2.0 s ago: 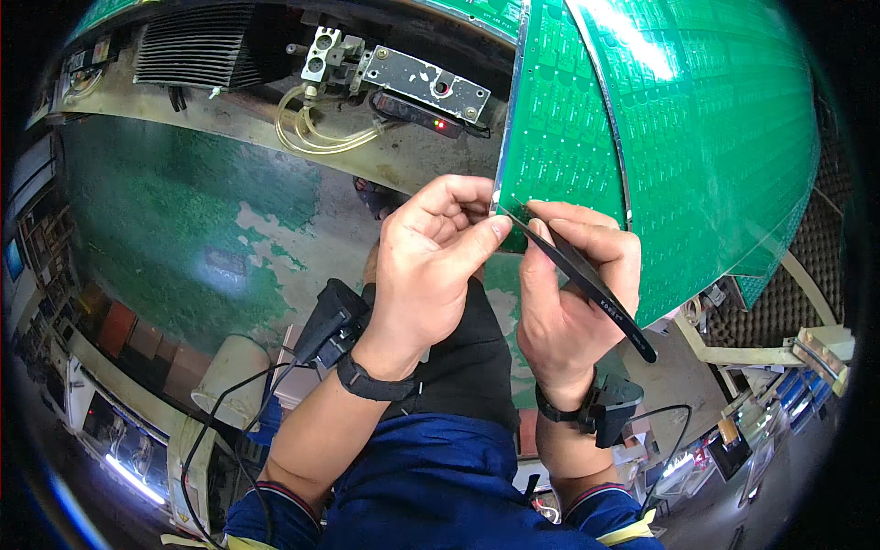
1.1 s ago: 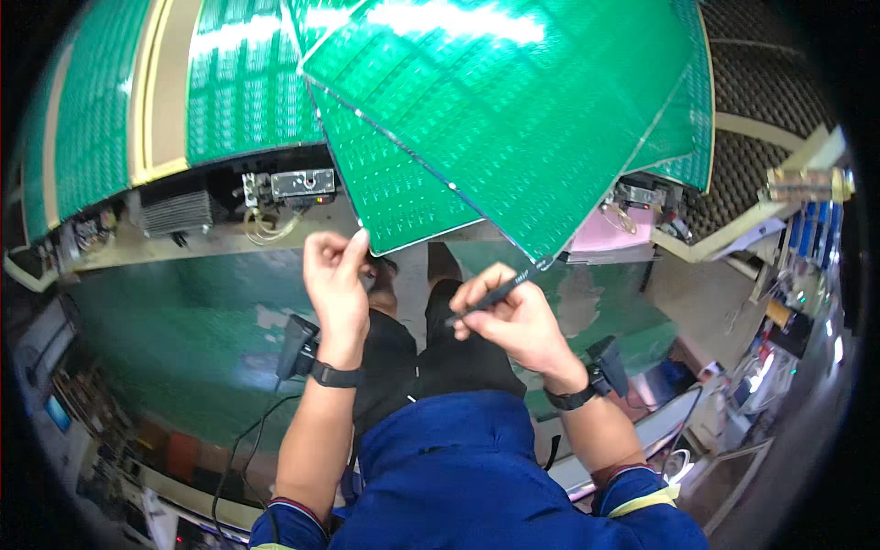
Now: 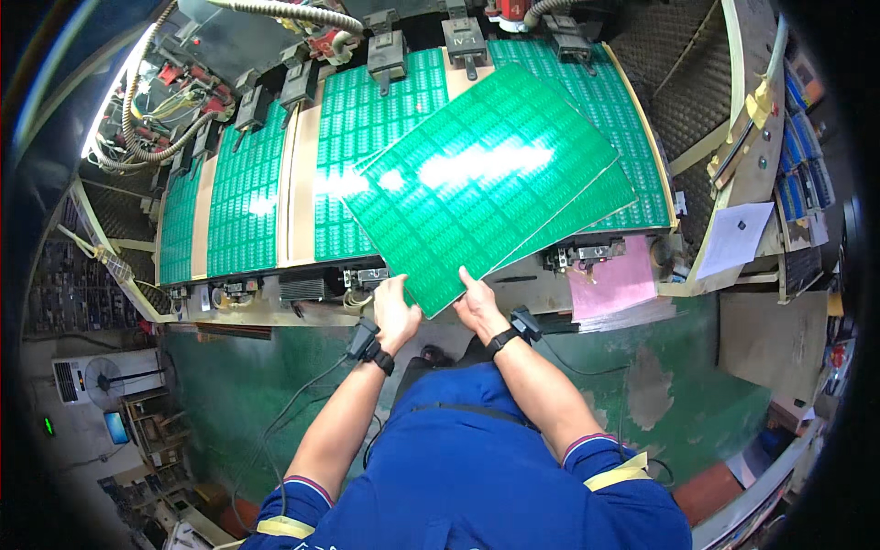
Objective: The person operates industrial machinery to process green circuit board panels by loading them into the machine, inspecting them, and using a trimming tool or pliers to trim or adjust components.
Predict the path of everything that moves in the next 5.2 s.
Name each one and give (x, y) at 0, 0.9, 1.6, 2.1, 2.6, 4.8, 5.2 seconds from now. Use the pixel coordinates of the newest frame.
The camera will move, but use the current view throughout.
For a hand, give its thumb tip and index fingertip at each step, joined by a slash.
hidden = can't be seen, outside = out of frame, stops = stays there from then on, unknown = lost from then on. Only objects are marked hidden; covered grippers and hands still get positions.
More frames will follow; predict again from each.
stack of green circuit board panels: (481, 186) (374, 291) (443, 277) (437, 290) (463, 300) (405, 225) (409, 215)
left hand: (414, 304)/(404, 276) (187, 305)/(205, 298) (334, 316)/(352, 315) (332, 317)/(351, 312) (326, 322)/(357, 320) (354, 316)/(358, 312) (336, 324)/(343, 322)
right hand: (463, 268)/(455, 265) (482, 388)/(459, 376) (564, 313)/(561, 308) (568, 311)/(562, 307) (612, 323)/(608, 325) (507, 276)/(508, 280) (497, 265)/(498, 267)

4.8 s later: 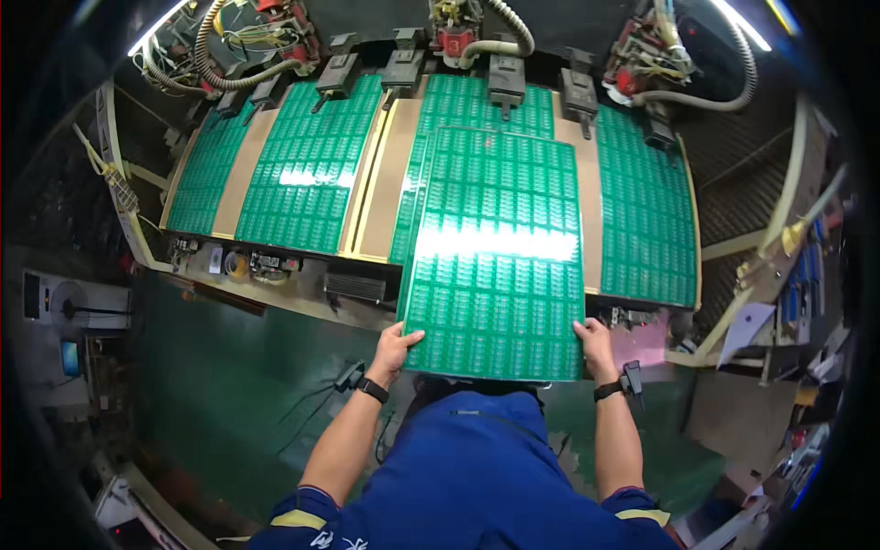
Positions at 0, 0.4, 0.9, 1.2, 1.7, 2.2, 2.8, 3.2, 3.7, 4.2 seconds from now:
stack of green circuit board panels: (498, 250) (494, 239) (489, 191) (488, 178) (494, 190) (489, 199) (488, 202) (486, 197) stops
left hand: (422, 332)/(425, 327) (389, 334)/(393, 333) (406, 240)/(412, 230) (405, 227)/(410, 221) (407, 233)/(401, 225) (402, 253)/(398, 232) (400, 254)/(396, 230) (386, 251)/(386, 234) (405, 254)/(399, 230) (401, 256)/(395, 228)
right hand: (577, 323)/(574, 327) (570, 311)/(569, 313) (570, 232)/(572, 239) (573, 223)/(569, 229) (586, 213)/(585, 221) (581, 219)/(583, 226) (582, 220)/(578, 229) (576, 208)/(579, 220) (567, 282)/(565, 265) (562, 287)/(563, 269)

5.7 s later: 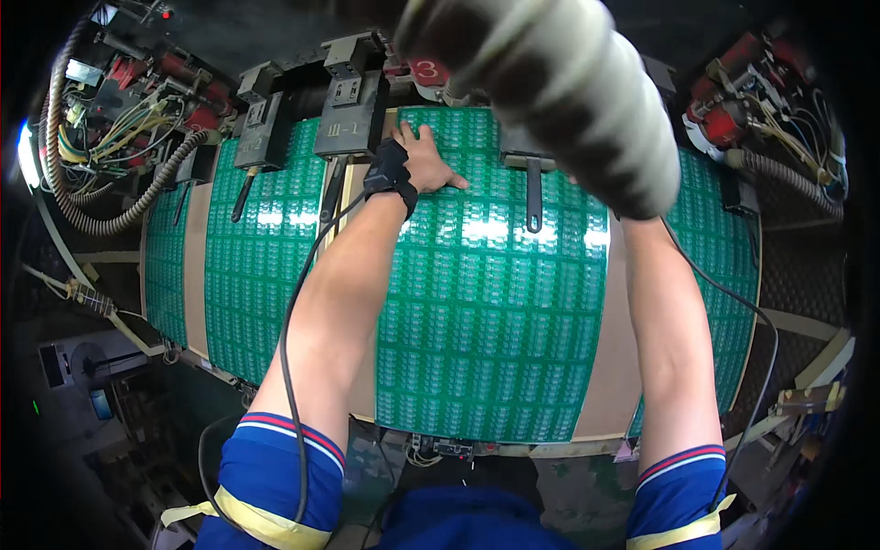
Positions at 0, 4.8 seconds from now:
stack of green circuit board panels: (492, 275) (774, 402)

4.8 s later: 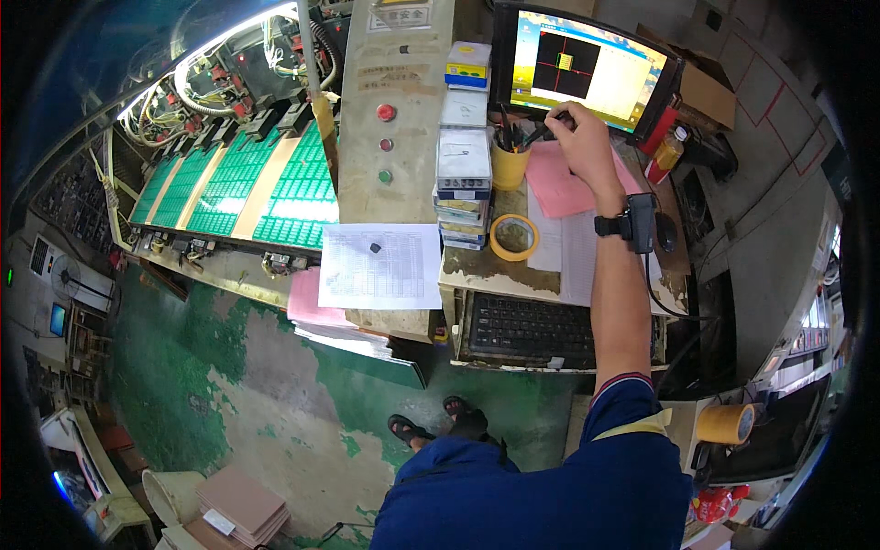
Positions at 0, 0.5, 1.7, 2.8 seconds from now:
black tweezers: (545, 128) (620, 180) (638, 193) (519, 141)
right hand: (551, 122)/(554, 117) (646, 191)/(652, 183) (649, 187)/(650, 184) (525, 157)/(523, 148)

